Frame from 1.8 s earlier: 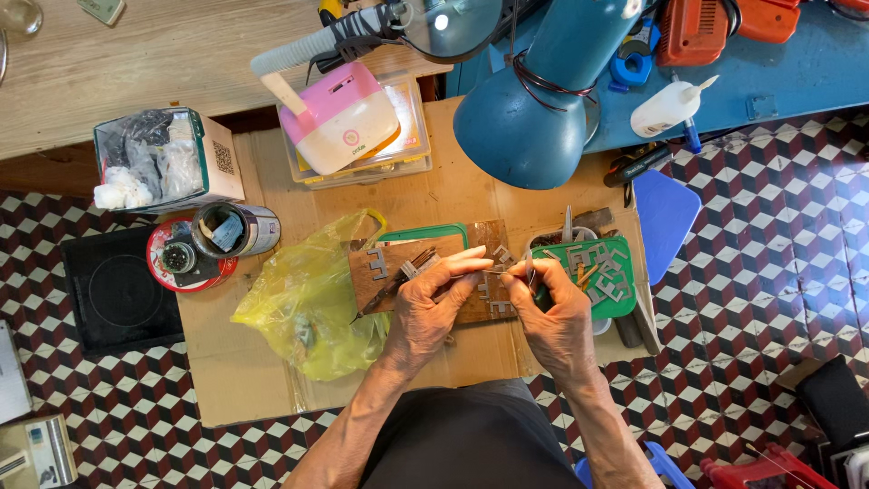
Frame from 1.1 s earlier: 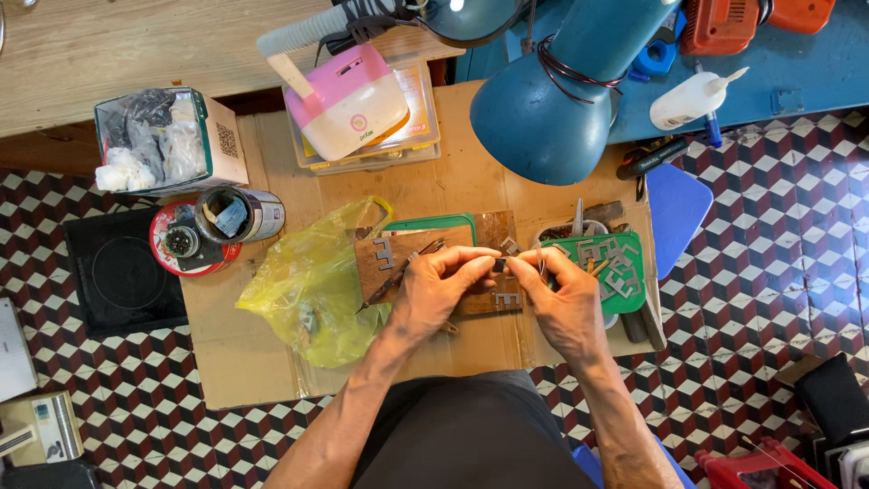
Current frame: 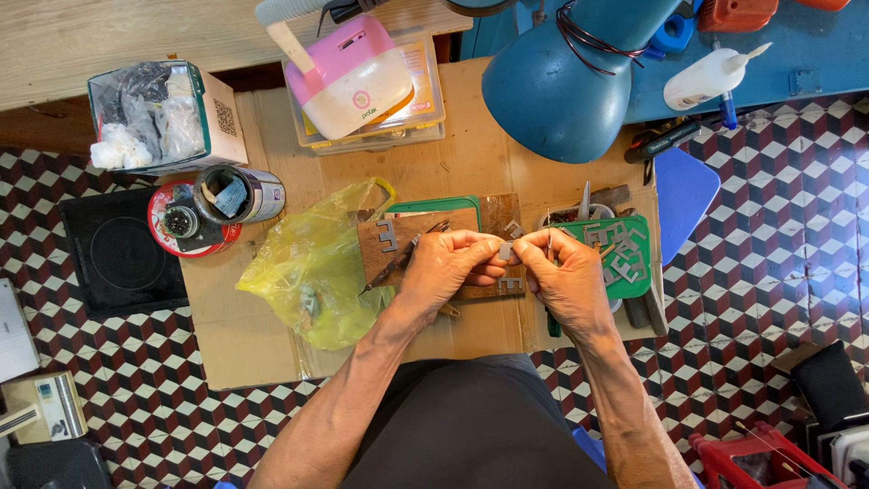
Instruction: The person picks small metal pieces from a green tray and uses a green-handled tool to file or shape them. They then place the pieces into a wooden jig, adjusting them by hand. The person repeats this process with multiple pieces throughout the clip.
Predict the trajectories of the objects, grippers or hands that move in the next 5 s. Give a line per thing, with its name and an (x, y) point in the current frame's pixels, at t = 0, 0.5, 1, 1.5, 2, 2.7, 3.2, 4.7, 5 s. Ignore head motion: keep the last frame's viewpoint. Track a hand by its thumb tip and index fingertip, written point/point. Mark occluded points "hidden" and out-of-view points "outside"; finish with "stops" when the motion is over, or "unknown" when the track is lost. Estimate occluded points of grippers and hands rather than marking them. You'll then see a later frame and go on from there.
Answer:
small transformer with laminated core: (430, 232) (430, 232) (430, 232) (430, 232) (431, 252) (433, 253) (435, 251) (506, 215) (506, 213)
green-handled utility knife: (553, 321) (542, 279) (526, 365) (500, 315) stops
E-shaped metal lamination: (506, 251) (507, 279) (492, 290) (493, 269) (493, 269) (485, 273) (450, 250) (521, 229) (519, 228)
left hand: (493, 240)/(504, 244) (494, 277)/(501, 275) (429, 294)/(425, 280) (447, 275)/(409, 232) (438, 269)/(415, 239) (438, 270)/(419, 236) (435, 276)/(416, 231) (510, 240)/(492, 198) (511, 237)/(492, 197)
right hand: (522, 245)/(517, 255) (515, 283)/(512, 277) (496, 295)/(494, 299) (505, 320)/(498, 311) (492, 315)/(500, 290) (491, 286)/(493, 275) (460, 258)/(459, 256) (526, 247)/(529, 241) (524, 245)/(528, 239)

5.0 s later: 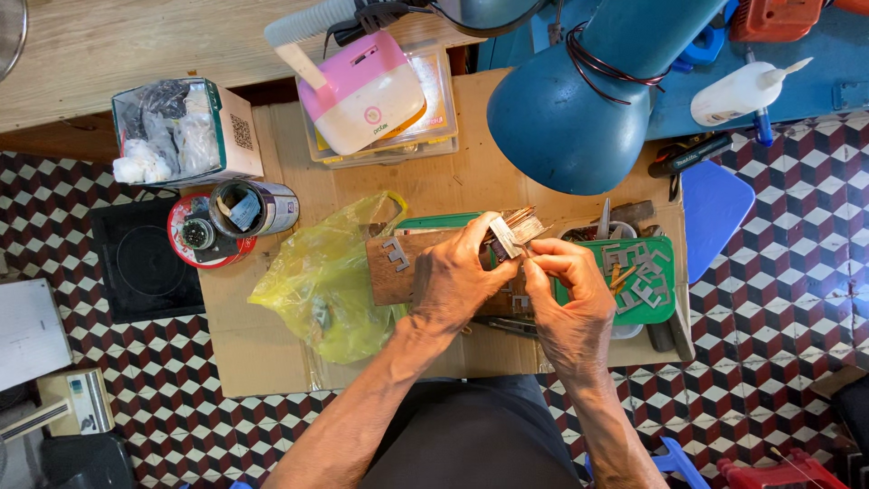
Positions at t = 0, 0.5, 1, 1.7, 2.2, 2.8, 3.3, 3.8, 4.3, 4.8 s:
left hand: (516, 257)/(498, 215) (514, 255)/(494, 216) (513, 255)/(493, 216) (514, 254)/(493, 215) (516, 258)/(503, 229) (516, 257)/(515, 253) (516, 257)/(515, 253) (514, 255)/(521, 257) stops
right hand: (529, 267)/(533, 261) (526, 264)/(529, 258) (525, 262)/(529, 256) (526, 265)/(531, 259) (526, 262)/(533, 253) (533, 261)/(535, 252) (534, 261)/(534, 252) (531, 263)/(532, 250) (537, 260)/(540, 251) (554, 252)/(552, 236)

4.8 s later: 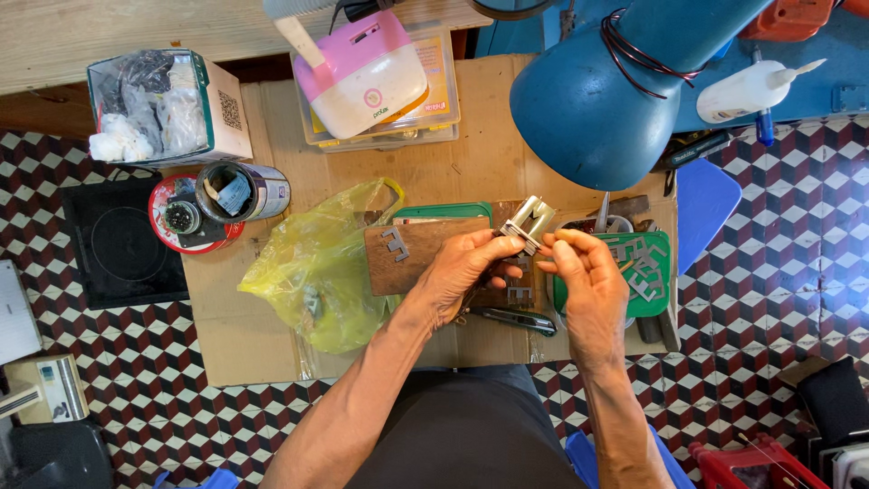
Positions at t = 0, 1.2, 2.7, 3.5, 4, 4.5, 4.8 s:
small transformer with laminated core: (525, 225) (524, 232) (479, 247) (465, 255) (464, 254) (466, 246) (467, 246)
left hand: (515, 242)/(524, 247) (526, 260)/(521, 232) (492, 269)/(475, 225) (469, 276)/(456, 229) (468, 275)/(456, 234) stops
right hand: (558, 247)/(555, 230) (543, 261)/(546, 250) (527, 271)/(521, 258) (465, 286)/(473, 255) (467, 285)/(473, 254) (469, 271)/(478, 247) (472, 266)/(480, 250)

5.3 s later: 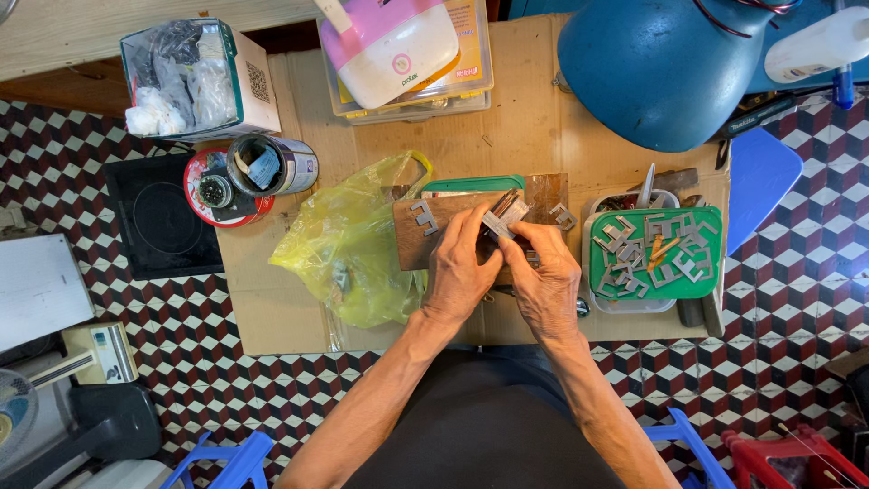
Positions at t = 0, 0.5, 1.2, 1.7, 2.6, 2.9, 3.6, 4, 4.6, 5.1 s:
small transformer with laminated core: (501, 221) (541, 208) (581, 197) (581, 194) (579, 194) (572, 200) (554, 212) (555, 214) (553, 216) (418, 256)
left hand: (501, 247)/(485, 202) (536, 229)/(529, 182) (576, 222)/(574, 165) (574, 220)/(574, 162) (576, 222)/(572, 165) (567, 226)/(565, 170) (557, 237)/(548, 183) (557, 239)/(548, 185) (553, 240)/(546, 189) (430, 275)/(402, 240)
right hand: (506, 242)/(514, 225) (547, 229)/(557, 213) (599, 210)/(600, 178) (593, 208)/(601, 172) (588, 210)/(606, 174) (585, 215)/(598, 180) (577, 242)/(578, 212) (566, 240)/(563, 214) (564, 240)/(560, 217) (538, 246)/(533, 239)

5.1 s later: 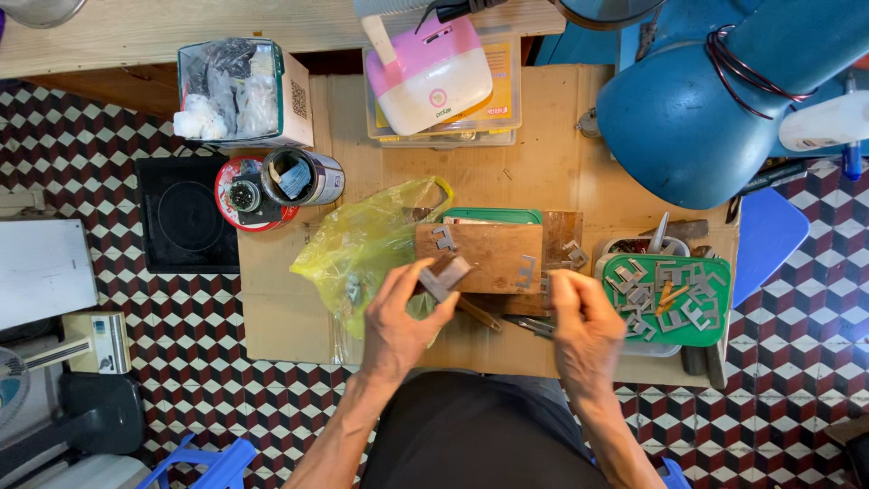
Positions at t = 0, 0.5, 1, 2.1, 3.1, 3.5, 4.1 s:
small transformer with laminated core: (443, 277) (380, 273) (397, 265) (451, 257) (499, 265) (494, 264) (490, 262)
E-shaped metal lamination: (444, 238) (442, 240) (449, 235) (530, 272) (579, 261) (608, 253) (632, 225)
left hand: (452, 297)/(429, 260) (396, 291)/(366, 262) (409, 283)/(380, 250) (457, 279)/(441, 238) (497, 287)/(490, 244) (496, 285)/(487, 240) (493, 285)/(484, 240)
right hand: (559, 281)/(554, 273) (438, 257)/(450, 221) (446, 246)/(449, 228) (534, 279)/(534, 269) (581, 277)/(590, 268) (615, 267)/(625, 257) (632, 245)/(645, 236)

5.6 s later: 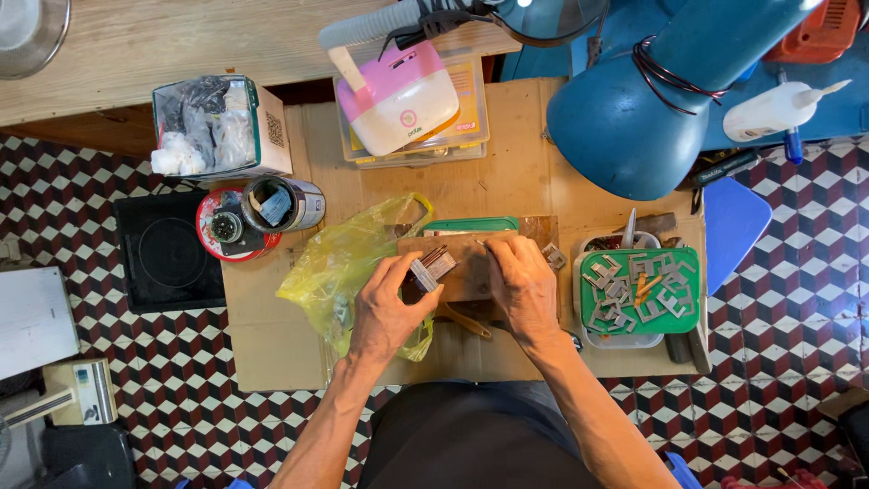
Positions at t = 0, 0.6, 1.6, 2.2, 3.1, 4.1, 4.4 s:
small transformer with laminated core: (429, 270) (453, 280) (527, 358) (526, 355) (476, 275) (471, 270) (479, 271)
E-shaped metal lamination: (481, 244) (506, 245) (528, 325) (525, 321) hidden hidden hidden
left hand: (437, 290)/(417, 252) (458, 307)/(444, 258) (511, 398)/(520, 300) (509, 387)/(526, 315) (484, 293)/(460, 258) (482, 288)/(456, 258) (490, 290)/(464, 260)
right hand: (493, 257)/(489, 242) (515, 248)/(511, 240) (544, 329)/(535, 315) (546, 320)/(537, 322) (516, 304)/(518, 286) (488, 297)/(508, 250) (489, 298)/(486, 269)

